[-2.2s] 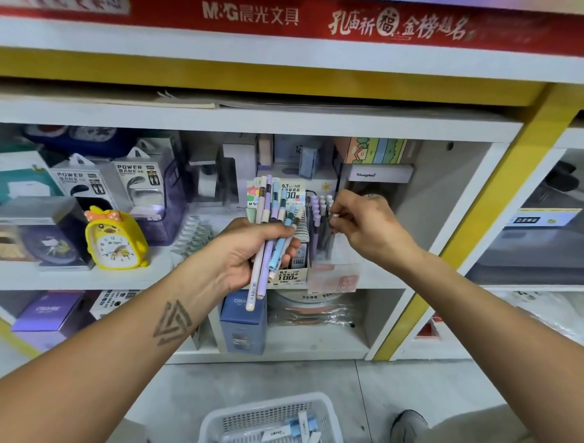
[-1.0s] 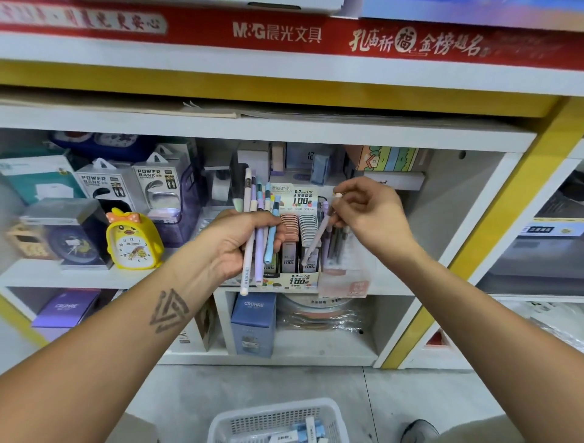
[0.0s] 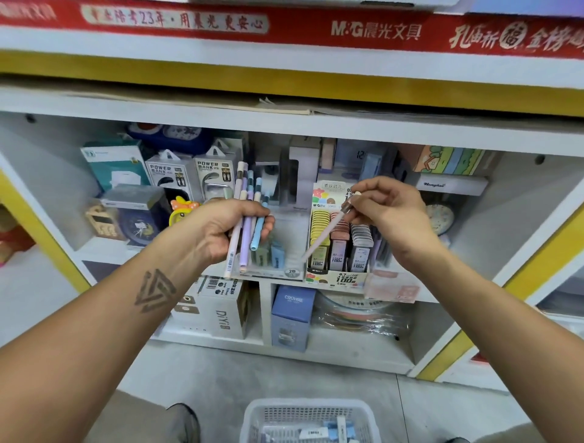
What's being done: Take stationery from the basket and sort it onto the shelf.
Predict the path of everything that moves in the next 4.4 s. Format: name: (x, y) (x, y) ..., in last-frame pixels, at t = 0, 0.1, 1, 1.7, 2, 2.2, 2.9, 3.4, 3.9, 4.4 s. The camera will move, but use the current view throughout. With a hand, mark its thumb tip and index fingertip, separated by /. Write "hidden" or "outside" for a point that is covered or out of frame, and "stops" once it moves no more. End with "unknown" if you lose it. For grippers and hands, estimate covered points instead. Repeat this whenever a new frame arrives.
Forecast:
bunch of pastel pens: (245, 217) (249, 218) (333, 237) (349, 238) (350, 240) (349, 241) (345, 241) (348, 243) stops
pale pink pen: (327, 231) (358, 230) (395, 245) hidden hidden hidden hidden hidden hidden hidden
light blue pen: hidden hidden hidden hidden hidden (363, 245) (400, 233) (420, 221) (410, 227) (405, 227)
left hand: (270, 216)/(271, 216) (274, 216)/(275, 218) (359, 236)/(358, 237) (372, 240)/(372, 242) (373, 242)/(373, 244) (373, 241)/(373, 244) (372, 239)/(371, 240) (369, 242)/(370, 244) (372, 245)/(373, 248) (374, 248)/(374, 249)
right hand: (357, 199)/(356, 194) (371, 193)/(367, 190) (407, 224)/(403, 218) (425, 207)/(422, 205) (416, 211)/(408, 210) (420, 224)/(404, 200) (418, 197)/(411, 193) (429, 206)/(433, 204) (426, 208)/(426, 211) (424, 209)/(412, 197)

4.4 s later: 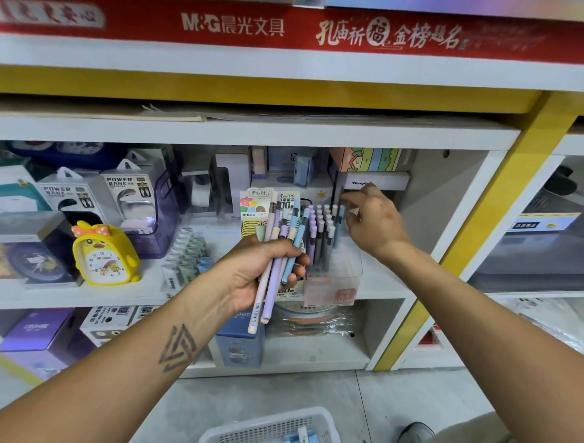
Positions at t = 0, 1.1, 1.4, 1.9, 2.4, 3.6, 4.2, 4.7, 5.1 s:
bunch of pastel pens: (276, 258) (278, 260) (277, 261) (282, 264) (281, 265) (277, 264) (272, 270) (278, 275) (278, 282)
light blue pen: (296, 245) (341, 227) hidden hidden hidden hidden hidden hidden hidden
light blue pen: hidden (299, 236) (301, 238) (312, 243) (346, 226) hidden hidden hidden hidden
pale grey pen: hidden hidden hidden hidden (306, 236) (309, 242) (333, 246) hidden hidden
pale pink pen: hidden hidden hidden hidden hidden hidden (279, 235) (293, 238) (301, 245)
left hand: (301, 256)/(302, 256) (301, 256)/(300, 253) (302, 257)/(301, 256) (309, 258)/(311, 258) (306, 258)/(313, 255) (303, 255)/(309, 252) (297, 257)/(303, 253) (313, 264)/(322, 258) (316, 277)/(320, 268)
right hand: (352, 209)/(342, 197) (351, 212)/(352, 209) (350, 211)/(346, 212) (328, 204)/(324, 205) (353, 204)/(357, 202) (333, 216)/(327, 210) (336, 215)/(335, 214) (330, 208)/(328, 209) (322, 216)/(323, 218)

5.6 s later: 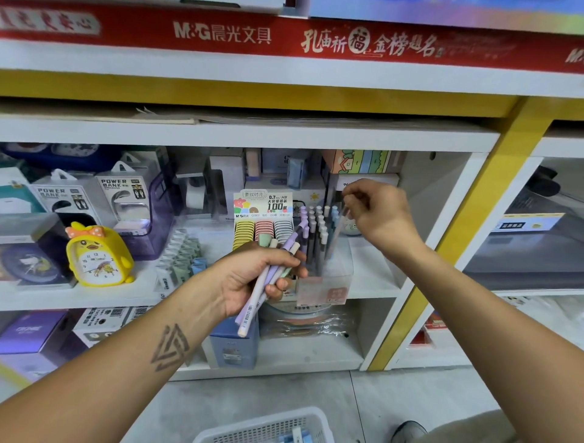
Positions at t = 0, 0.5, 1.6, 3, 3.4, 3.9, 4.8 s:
bunch of pastel pens: (267, 278) (266, 278) (252, 286) (261, 289) (263, 287) (260, 290) hidden
purple pen: (286, 249) (285, 248) (311, 233) hidden hidden hidden hidden
pale pink pen: hidden hidden (277, 265) (333, 237) (331, 239) (329, 241) hidden
pale pink pen: hidden hidden hidden (261, 295) (263, 290) (260, 295) (276, 280)
purple pen: hidden hidden hidden (254, 298) (256, 294) (254, 297) (264, 291)
left hand: (300, 268)/(305, 264) (301, 267)/(304, 263) (291, 272)/(298, 266) (305, 244)/(304, 261) (301, 245)/(307, 261) (299, 243)/(304, 262) (294, 220)/(296, 244)
right hand: (350, 198)/(342, 197) (340, 214)/(337, 219) (348, 197)/(345, 196) (355, 193)/(348, 198) (335, 215)/(334, 216) (330, 220)/(334, 216) (281, 249)/(279, 232)

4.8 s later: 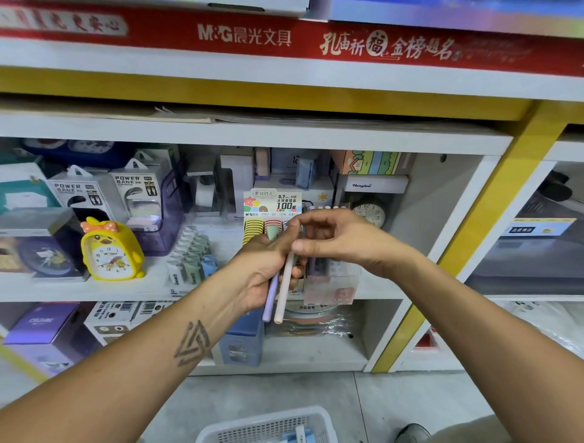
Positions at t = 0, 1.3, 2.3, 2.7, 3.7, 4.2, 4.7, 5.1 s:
pale pink pen: (286, 279) (338, 245) hidden hidden hidden hidden hidden hidden
purple pen: (273, 289) (285, 274) (298, 279) (309, 244) (316, 237) hidden hidden hidden
green eraser: hidden (292, 248) (282, 247) (277, 247) (296, 249) (317, 229) (314, 243) (249, 236)
green eraser: (273, 234) hidden (290, 237) (285, 238) (273, 239) (276, 236) (260, 220) (195, 219)
left hand: (304, 219)/(306, 244) (295, 227)/(310, 246) (332, 250)/(324, 256) (299, 216)/(307, 237) (302, 252)/(312, 241) (304, 244)/(313, 242) (291, 216)/(290, 223) (194, 215)/(208, 217)
right hand: (292, 248)/(289, 231) (339, 227)/(342, 226) (313, 218)/(311, 221) (329, 202)/(324, 200) (313, 222)/(309, 216) (331, 221)/(329, 214) (310, 248)/(300, 209) (258, 223)/(255, 216)

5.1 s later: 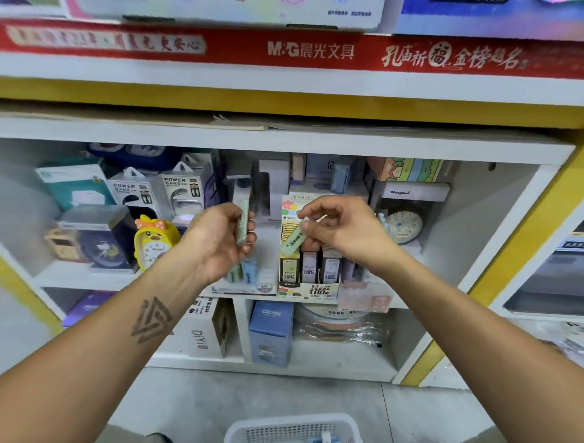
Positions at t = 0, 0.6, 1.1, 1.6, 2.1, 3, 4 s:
green eraser: (295, 239) (251, 239) (242, 232) (239, 238) hidden hidden hidden
green eraser: (243, 220) (201, 236) (204, 241) (209, 238) (215, 231) (243, 232) hidden
left hand: (242, 217)/(255, 219) (201, 235)/(200, 229) (200, 247)/(205, 235) (205, 253)/(211, 237) (208, 227)/(205, 219) (238, 275)/(239, 249) (253, 379)/(256, 375)
right hand: (303, 226)/(301, 220) (263, 226)/(256, 220) (256, 221)/(249, 221) (244, 227)/(231, 218) (217, 235)/(205, 222) (256, 222)/(244, 218) (296, 346)/(280, 352)

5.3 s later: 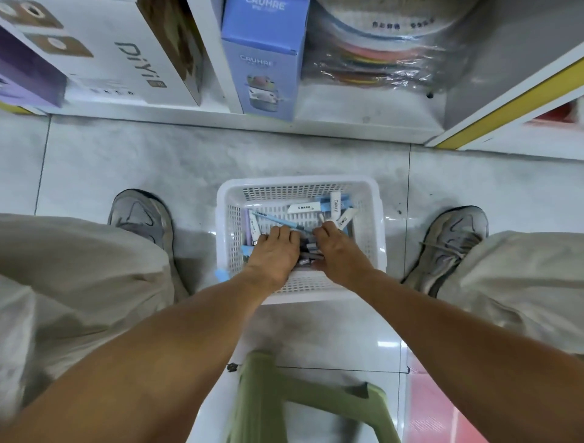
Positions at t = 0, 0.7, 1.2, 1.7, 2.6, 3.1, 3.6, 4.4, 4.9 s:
bunch of grey and blue pens: (308, 247) (302, 236) (294, 207) hidden hidden hidden hidden hidden hidden
white eraser: hidden (254, 265) (254, 248) (261, 153) hidden hidden hidden hidden hidden
left hand: (281, 260)/(292, 236) (279, 262)/(285, 247) (282, 236)/(289, 228) (350, 121)/(356, 64) unknown
right hand: (312, 265)/(315, 236) (330, 242)/(320, 224) (338, 228)/(331, 194) outside unknown

